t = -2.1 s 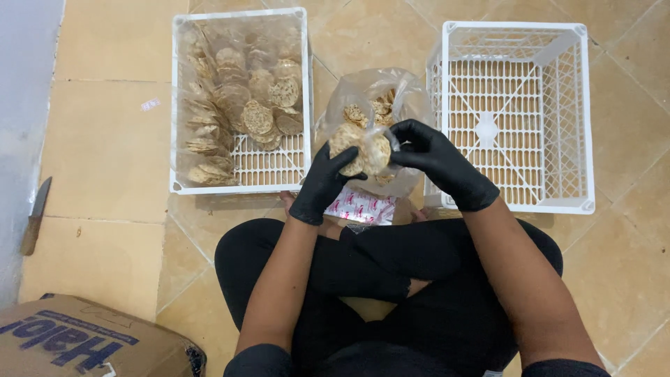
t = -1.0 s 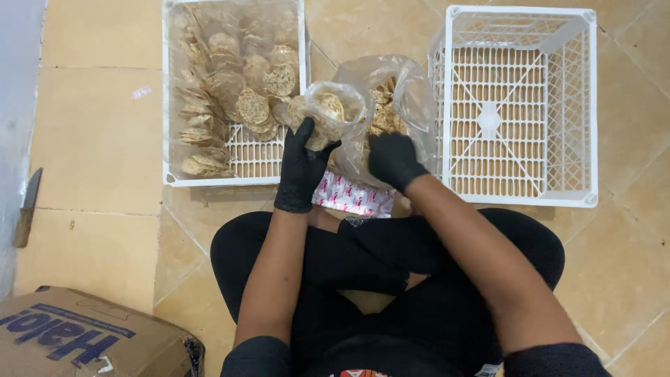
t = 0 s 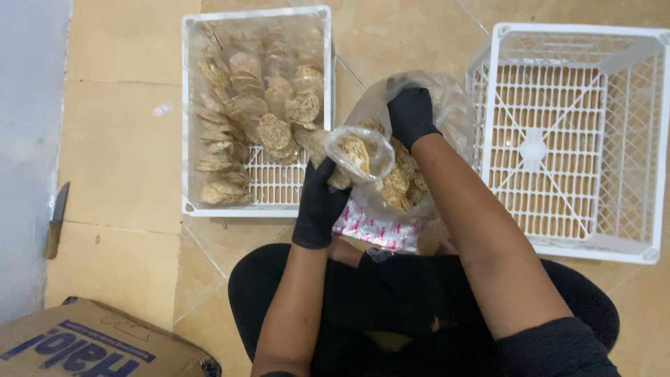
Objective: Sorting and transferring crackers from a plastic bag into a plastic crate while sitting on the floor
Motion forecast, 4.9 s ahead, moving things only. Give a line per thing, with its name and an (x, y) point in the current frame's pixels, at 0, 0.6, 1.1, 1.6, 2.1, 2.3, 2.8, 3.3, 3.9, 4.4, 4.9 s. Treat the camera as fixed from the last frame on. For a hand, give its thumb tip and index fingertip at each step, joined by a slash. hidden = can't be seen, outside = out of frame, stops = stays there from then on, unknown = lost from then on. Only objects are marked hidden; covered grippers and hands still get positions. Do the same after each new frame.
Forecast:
small clear plastic bag of crackers: (343, 155) (350, 154) (346, 152) (367, 171) (363, 162) (371, 168) (386, 176) (392, 190) (403, 209) (406, 204) (405, 196)
round golden cracker: hidden hidden hidden hidden (407, 171) (419, 173) (472, 178) (424, 199) hidden hidden hidden
left hand: (352, 173)/(340, 151) (355, 173)/(342, 149) (351, 172)/(335, 150) (355, 177)/(351, 157) (353, 171)/(351, 153) (358, 175)/(354, 155) (379, 183)/(362, 149) (390, 191)/(379, 161) (401, 211)/(395, 177) (402, 214)/(397, 185) (393, 206)/(386, 176)
right hand: (380, 117)/(386, 102) (380, 109)/(384, 104) (395, 150)/(399, 146) (419, 181)/(420, 164) (416, 184)/(416, 180) (415, 181)/(425, 169) (480, 176)/(503, 166) (438, 196)/(443, 184) (433, 223)/(448, 213) (440, 215)/(463, 216) (442, 203)/(460, 174)

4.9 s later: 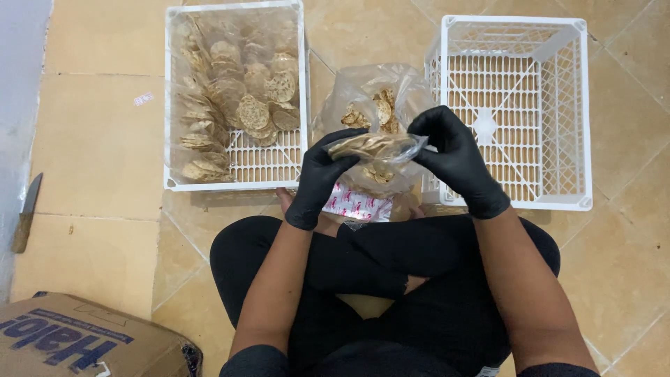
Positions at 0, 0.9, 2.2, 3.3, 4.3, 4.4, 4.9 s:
small clear plastic bag of crackers: (372, 147) (356, 135) (342, 125) (347, 132) (364, 147) (366, 150) (371, 146)
round pale speckled cracker: hidden hidden hidden hidden (417, 146) (417, 152) (399, 147)
left hand: (362, 155)/(354, 128) (354, 147)/(341, 122) (324, 137)/(325, 125) (351, 156)/(336, 131) (349, 144)/(341, 128) (356, 145)/(348, 127) (365, 147)/(350, 127)
right hand: (404, 153)/(417, 125) (379, 161)/(404, 139) (381, 129)/(380, 124) (374, 125)/(379, 121) (420, 128)/(426, 122) (415, 137)/(421, 128) (406, 159)/(404, 122)

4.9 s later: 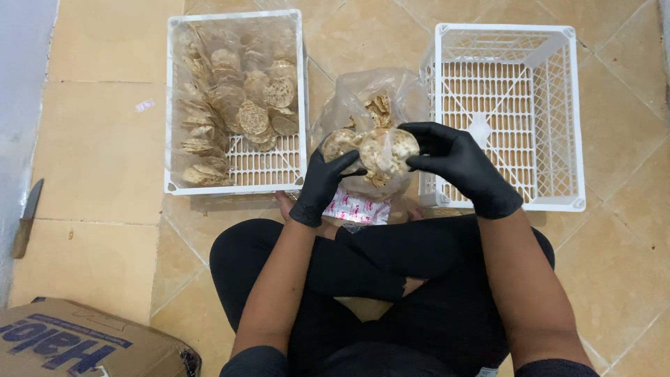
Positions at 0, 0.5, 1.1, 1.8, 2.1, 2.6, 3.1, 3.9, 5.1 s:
small clear plastic bag of crackers: (370, 151) (374, 156) (374, 154) (375, 169) (382, 174) (368, 153) (365, 150) (367, 158) (375, 154)
left hand: (364, 151)/(350, 133) (361, 156)/(352, 136) (362, 154)/(352, 135) (365, 163)/(363, 151) (367, 166)/(366, 154) (362, 179)/(354, 146) (348, 162)/(346, 144) (346, 157)/(353, 153) (354, 148)/(353, 140)
right hand: (404, 163)/(402, 127) (405, 162)/(410, 135) (406, 151)/(412, 143) (394, 158)/(396, 131) (401, 159)/(426, 161) (387, 160)/(395, 153) (401, 152)/(401, 152) (398, 156)/(399, 155) (424, 137)/(427, 131)

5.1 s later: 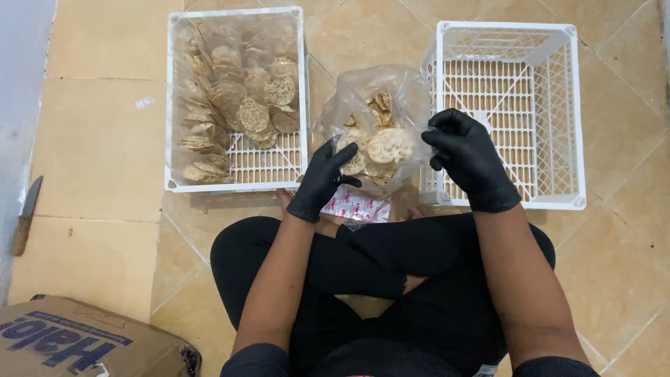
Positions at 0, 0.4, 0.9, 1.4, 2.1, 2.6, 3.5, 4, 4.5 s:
small clear plastic bag of crackers: (377, 150) (370, 146) (374, 153) (371, 154) (379, 163) (379, 161) (367, 146) (359, 131) (358, 128)
left hand: (356, 144)/(354, 136) (353, 147)/(355, 142) (352, 153)/(357, 145) (351, 151)/(356, 143) (362, 155)/(363, 148) (360, 155)/(361, 151) (342, 153)/(349, 151) (338, 146)/(346, 144) (341, 143)/(348, 138)
right hand: (426, 133)/(429, 126) (435, 131)/(430, 100) (416, 141)/(417, 146) (402, 158)/(412, 148) (415, 140)/(419, 127) (430, 131)/(434, 117) (407, 145)/(442, 95) (384, 159)/(378, 131) (381, 158)/(372, 144)

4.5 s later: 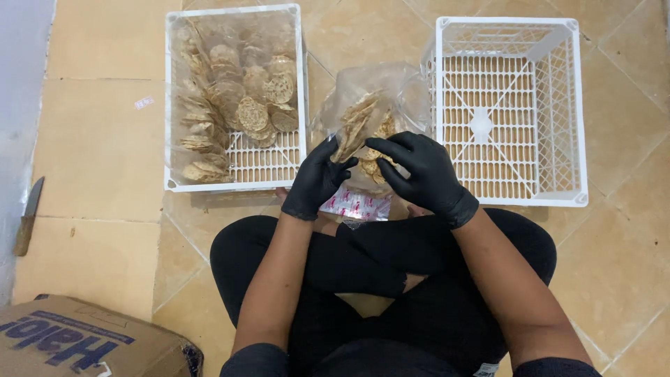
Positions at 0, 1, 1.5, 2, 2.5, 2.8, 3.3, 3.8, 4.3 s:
small clear plastic bag of crackers: (356, 126) (337, 139) (347, 133) (360, 138) (361, 133) (375, 149) (366, 144) (366, 143) (367, 153)
round golden cracker: hidden hidden (449, 85) (384, 134) (375, 125) hidden hidden hidden hidden
left hand: (339, 141)/(346, 136) (319, 142)/(325, 129) (335, 147)/(330, 123) (345, 144)/(336, 118) (340, 147)/(335, 119) (357, 154)/(356, 121) (353, 129)/(345, 129) (377, 172)/(351, 104) (378, 175)/(373, 148)
right hand: (379, 156)/(369, 142) (377, 154)/(377, 144) (453, 91)/(460, 69) (406, 121)/(414, 103) (400, 127)/(403, 120) (391, 158)/(391, 154) (390, 152)/(400, 147) (385, 134)/(389, 128) (384, 154)/(391, 137)

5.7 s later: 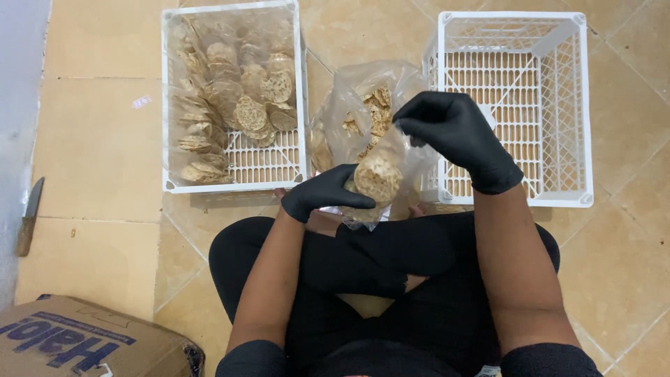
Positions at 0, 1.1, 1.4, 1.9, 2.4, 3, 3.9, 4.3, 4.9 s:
small clear plastic bag of crackers: (377, 178) (374, 195) (375, 180) (357, 196) (358, 196) (362, 185) (335, 155) (224, 136) (226, 131)
left hand: (372, 206)/(381, 181) (370, 215)/(382, 193) (369, 204)/(379, 179) (366, 203)/(370, 180) (357, 201)/(368, 174) (370, 195)/(377, 173) (339, 136)/(337, 129) (205, 119)/(201, 114) (198, 116)/(199, 120)
right hand: (399, 126)/(397, 119) (406, 143)/(403, 119) (404, 135)/(401, 125) (407, 169)/(399, 160) (409, 157)/(404, 152) (405, 152)/(398, 146) (346, 137)/(351, 138) (268, 129)/(286, 95) (235, 161)/(251, 139)

